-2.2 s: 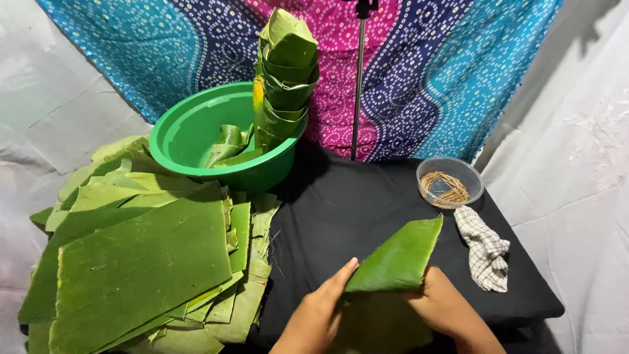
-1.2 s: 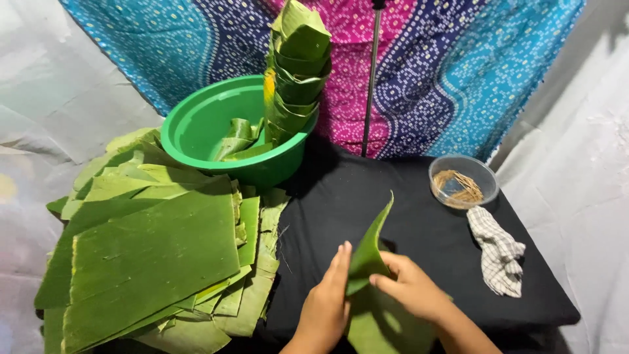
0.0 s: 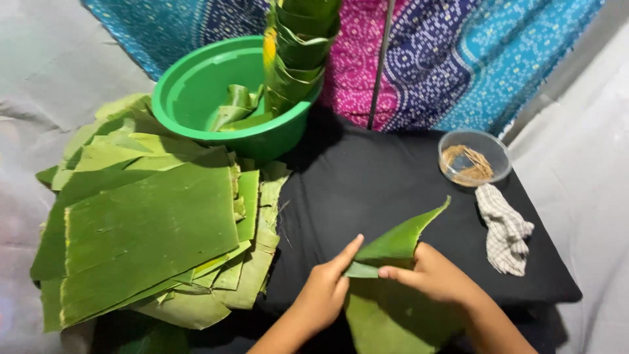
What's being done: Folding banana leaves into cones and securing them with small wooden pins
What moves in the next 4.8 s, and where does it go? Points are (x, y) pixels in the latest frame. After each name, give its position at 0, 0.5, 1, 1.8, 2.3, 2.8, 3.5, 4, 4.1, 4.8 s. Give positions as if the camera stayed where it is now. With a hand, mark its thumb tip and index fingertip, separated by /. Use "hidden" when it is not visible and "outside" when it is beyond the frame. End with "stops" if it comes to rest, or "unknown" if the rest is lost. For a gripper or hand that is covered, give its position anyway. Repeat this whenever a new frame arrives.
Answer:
broad banana leaf piece: (388, 275) (386, 264) (390, 278) (413, 270) (387, 271) (375, 274) (376, 280) (387, 279) (386, 284) (380, 256)
left hand: (339, 281)/(360, 239) (345, 281)/(357, 239) (346, 284)/(359, 243) (352, 278)/(363, 270) (355, 278)/(364, 253) (331, 251)/(349, 248) (335, 254)/(351, 263) (366, 319)/(367, 248) (374, 332)/(374, 254) (365, 297)/(364, 254)
right hand: (388, 277)/(381, 270) (408, 231)/(399, 248) (424, 216)/(412, 246) (408, 261)/(389, 274) (383, 316)/(381, 290) (439, 264)/(403, 242) (444, 272)/(397, 260) (421, 314)/(402, 281) (419, 310)/(398, 281) (401, 292)/(402, 276)

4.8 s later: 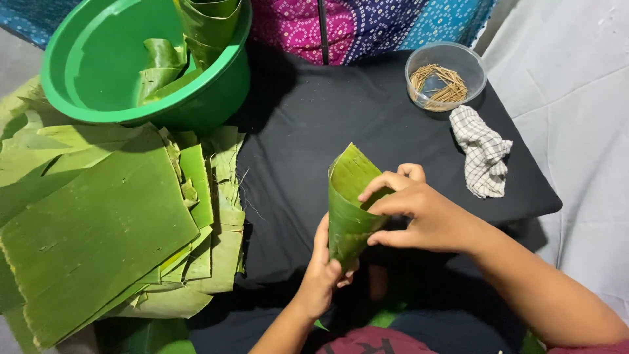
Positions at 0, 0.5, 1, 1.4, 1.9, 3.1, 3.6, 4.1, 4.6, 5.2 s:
broad banana leaf piece: (349, 211) (358, 223) (402, 208) (387, 157) (345, 160) (312, 195) (319, 198) (319, 196) (328, 181) (366, 212)
small wooden pin: hidden hidden hidden hidden hidden (344, 204) (348, 210) (345, 206) (331, 212) hidden
left hand: (338, 260)/(334, 210) (368, 256)/(349, 187) (393, 229)/(428, 150) (395, 182)/(393, 173) (357, 176)/(361, 165) (327, 210)/(328, 200) (334, 212)/(327, 192) (334, 203)/(324, 180) (313, 188)/(270, 153) (339, 207)/(332, 186)
right hand: (375, 245)/(375, 229) (379, 251)/(366, 204) (421, 201)/(405, 157) (447, 82)/(450, 76) (443, 80)/(434, 82) (357, 210)/(353, 208) (350, 216)/(346, 219) (359, 210)/(379, 194) (356, 206)/(361, 186) (350, 220)/(364, 191)

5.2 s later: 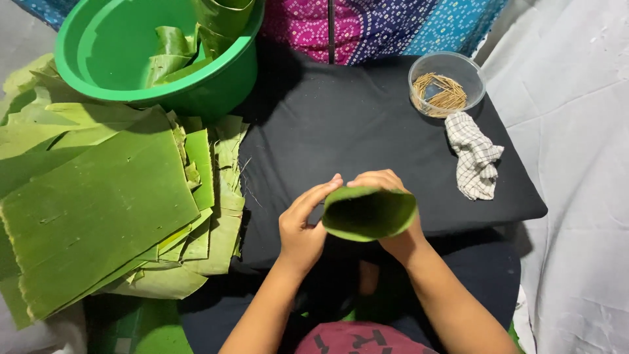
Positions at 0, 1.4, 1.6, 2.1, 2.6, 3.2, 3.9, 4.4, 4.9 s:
broad banana leaf piece: (368, 211) (215, 31) (208, 31) (212, 39) (181, 67) stops
narrow banana leaf strip: (200, 167) (200, 167) (200, 167) (200, 167) (192, 172) (183, 178) (259, 188) (372, 188) (398, 217)
white checkered cloth: (474, 155) (474, 155) (474, 155) (474, 155) (474, 155) (474, 155) (474, 155) (474, 155) (482, 176)
left hand: (343, 203)/(338, 183) (220, 77)/(220, 55) (219, 79)/(216, 39) (209, 79)/(193, 29) (173, 133)/(149, 97) (162, 251)/(139, 219) (195, 209)/(194, 189) (313, 222)/(306, 196) (320, 225)/(319, 197)
right hand: (352, 218)/(367, 192) (241, 69)/(232, 51) (234, 69)/(229, 44) (237, 71)/(240, 66) (202, 120)/(174, 102) (210, 171)/(221, 154) (335, 169)/(335, 178) (455, 188)/(479, 152) (474, 193)/(499, 169)

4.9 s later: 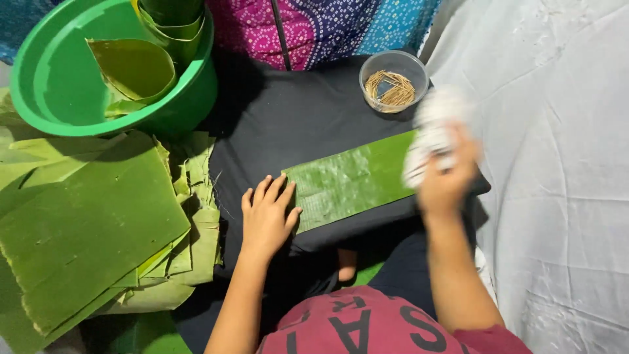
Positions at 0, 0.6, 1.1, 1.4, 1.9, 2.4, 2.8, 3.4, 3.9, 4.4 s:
narrow banana leaf strip: (352, 181) (352, 181) (352, 181) (352, 181) (352, 181) (328, 203) (332, 190) (348, 181) stops
white checkered cloth: (434, 136) (346, 151) (354, 153) (316, 181) (437, 138) (440, 142) (428, 141) (330, 172) (397, 150) (383, 157)
left hand: (298, 210)/(293, 185) (302, 208)/(291, 183) (304, 207)/(291, 184) (301, 208)/(290, 187) (319, 263)/(323, 213) (247, 192)/(258, 185) (262, 201)/(253, 176) (293, 199)/(282, 178) stops
right hand: (432, 154)/(448, 127) (347, 178)/(332, 157) (359, 171)/(349, 154) (324, 209)/(310, 187) (417, 171)/(411, 146) (424, 174)/(415, 150) (434, 166)/(417, 146) (326, 206)/(312, 184) (389, 176)/(380, 153) (382, 187)/(368, 166)

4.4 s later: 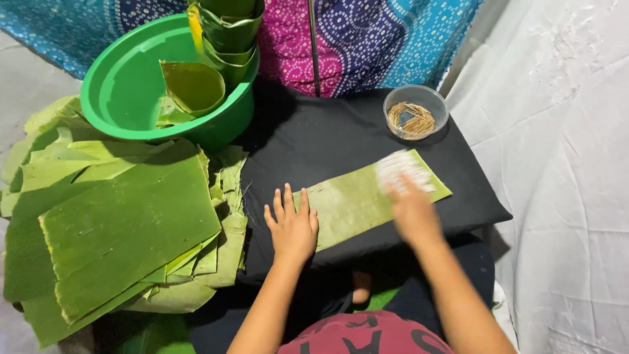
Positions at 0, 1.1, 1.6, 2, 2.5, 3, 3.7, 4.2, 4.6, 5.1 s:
narrow banana leaf strip: (366, 199) (327, 219) (338, 225) (379, 229) (376, 276) (374, 287) (350, 221) (354, 215) (360, 218) (369, 229)
white checkered cloth: (404, 174) (460, 169) stops
left hand: (314, 212)/(303, 192) (297, 220)/(276, 206) (339, 241)/(347, 226) (333, 246)/(338, 223) (318, 283)/(341, 248) (327, 277)/(341, 255) (332, 259)/(327, 233) (337, 253)/(335, 224) (345, 261)/(349, 231) (352, 262)/(331, 231)
right hand: (400, 206)/(387, 185) (403, 236)/(397, 224) (367, 269)/(358, 236) (396, 269)/(391, 254) (399, 268)/(382, 268) (402, 264)/(384, 233) (401, 235)/(388, 197) (378, 247)/(367, 223) (378, 241)/(380, 228) (388, 196)/(395, 183)

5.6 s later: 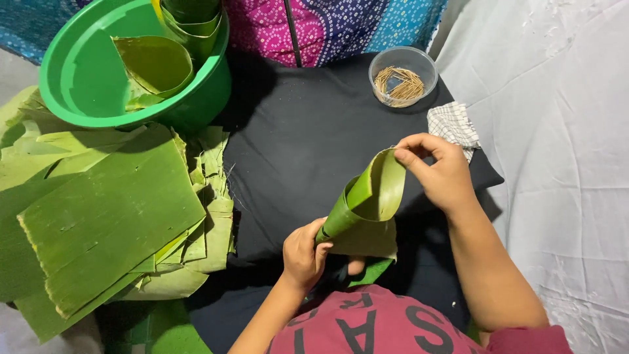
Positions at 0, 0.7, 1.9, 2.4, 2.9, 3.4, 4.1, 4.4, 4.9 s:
narrow banana leaf strip: (366, 205) (367, 225) (349, 200) (351, 195) (366, 176) (377, 134) (340, 119) (308, 140) (287, 186)
left hand: (333, 245)/(327, 216) (352, 255)/(348, 217) (345, 239)/(334, 211) (355, 232)/(346, 211) (368, 226)/(377, 176) (384, 169)/(404, 119) (354, 140)/(352, 135) (329, 158)/(330, 150) (312, 196)/(315, 195)
right hand: (394, 153)/(396, 149) (361, 197)/(348, 194) (385, 169)/(378, 142) (357, 217)/(366, 211) (369, 209)/(377, 199) (393, 151)/(388, 113) (388, 85)/(395, 85) (388, 88)/(394, 91) (389, 98)/(392, 95)

